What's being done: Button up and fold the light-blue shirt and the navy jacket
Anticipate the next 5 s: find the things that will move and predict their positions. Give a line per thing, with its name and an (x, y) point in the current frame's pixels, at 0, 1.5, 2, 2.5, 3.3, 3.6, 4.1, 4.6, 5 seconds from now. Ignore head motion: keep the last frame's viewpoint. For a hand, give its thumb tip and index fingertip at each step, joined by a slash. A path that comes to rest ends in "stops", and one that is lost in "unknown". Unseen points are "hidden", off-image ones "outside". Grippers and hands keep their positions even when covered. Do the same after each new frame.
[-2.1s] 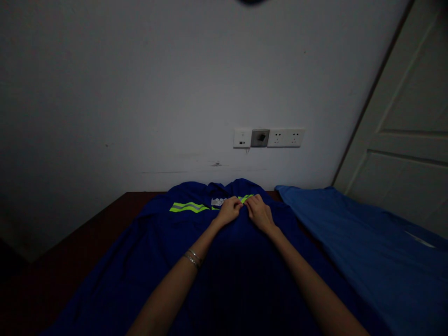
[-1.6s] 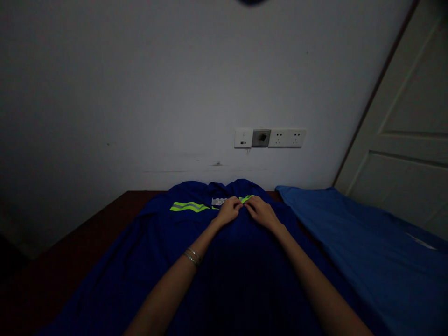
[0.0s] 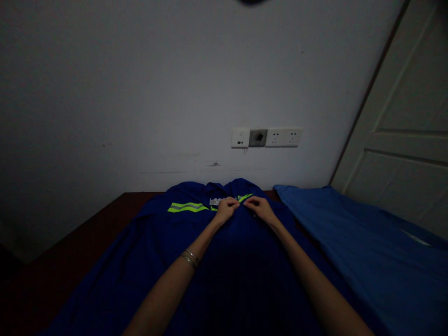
navy jacket with neon stripes: (225, 254) (224, 255) (224, 254) (224, 255) (220, 256) (214, 261) (214, 261) (216, 263) (215, 265)
left hand: (239, 205)/(241, 207) (239, 205)/(244, 203) (238, 205)/(241, 206) (238, 205)/(241, 205) (220, 193)/(224, 187) (171, 201)/(177, 197) (105, 240)/(97, 246) (79, 294)/(65, 302) (77, 292)/(72, 292)

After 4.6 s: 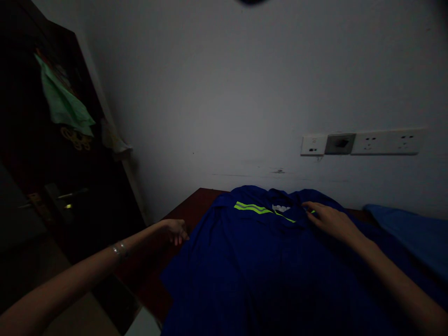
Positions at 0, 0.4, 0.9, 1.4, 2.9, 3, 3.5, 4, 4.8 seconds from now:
left hand: (190, 241)/(183, 243) (190, 239)/(187, 239) (182, 206)/(180, 208) (188, 186)/(188, 188) (206, 183)/(208, 193) (208, 180)/(208, 190) (252, 229)/(254, 210) (264, 226)/(273, 221) (270, 218)/(272, 212)
right hand: (308, 213)/(301, 206) (305, 215)/(298, 208) (291, 217)/(285, 211) (282, 218)/(274, 210) (227, 204)/(215, 196) (233, 200)/(223, 194) (269, 209)/(269, 205) (278, 213)/(274, 212) (274, 217)/(270, 211)

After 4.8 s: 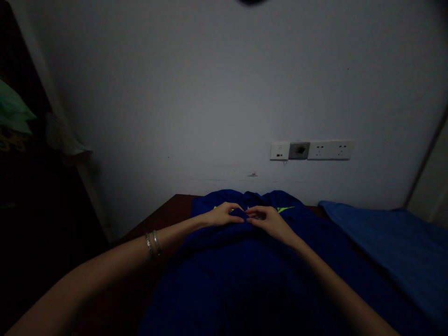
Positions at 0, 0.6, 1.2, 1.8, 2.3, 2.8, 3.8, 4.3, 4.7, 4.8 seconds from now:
left hand: (244, 221)/(246, 215) (240, 160)/(244, 164) (277, 199)/(272, 215) (240, 202)/(249, 215) (243, 219)/(246, 214) (239, 215)/(244, 212) (242, 210)/(246, 205) (245, 215)/(246, 209) stops
right hand: (248, 220)/(244, 215) (253, 218)/(251, 213) (262, 209)/(258, 207) (258, 217)/(251, 215) (257, 220)/(251, 216) (247, 224)/(244, 217) (253, 212)/(251, 213) (254, 211)/(252, 213) (254, 215)/(252, 214) (255, 215)/(253, 213)

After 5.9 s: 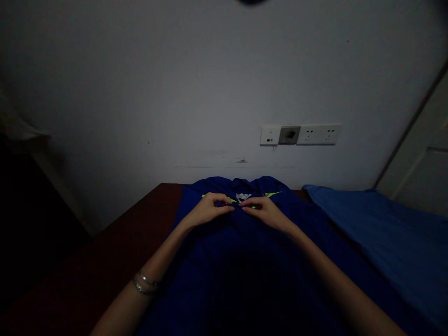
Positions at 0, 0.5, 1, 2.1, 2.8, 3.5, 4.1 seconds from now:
left hand: (233, 208)/(234, 208) (234, 214)/(235, 213) (227, 202)/(231, 200) (229, 195)/(228, 194) (231, 196)/(230, 198) (231, 200)/(233, 200) (228, 204)/(228, 201)
right hand: (243, 210)/(238, 208) (242, 205)/(239, 203) (244, 197)/(243, 198) (246, 196)/(245, 195) (238, 206)/(235, 205) (237, 207)/(236, 207) (234, 211)/(233, 212)

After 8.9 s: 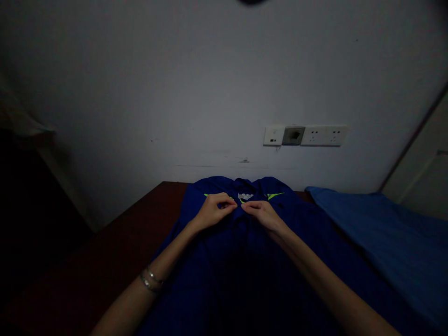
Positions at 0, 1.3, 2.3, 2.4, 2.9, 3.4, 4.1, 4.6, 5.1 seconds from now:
right hand: (240, 207)/(240, 211) (241, 207)/(239, 210) (241, 202)/(238, 207) (241, 202)/(238, 207) (241, 201)/(239, 208) (244, 201)/(242, 201) (245, 205)/(244, 207) (245, 204)/(243, 207) (244, 209)/(239, 207)

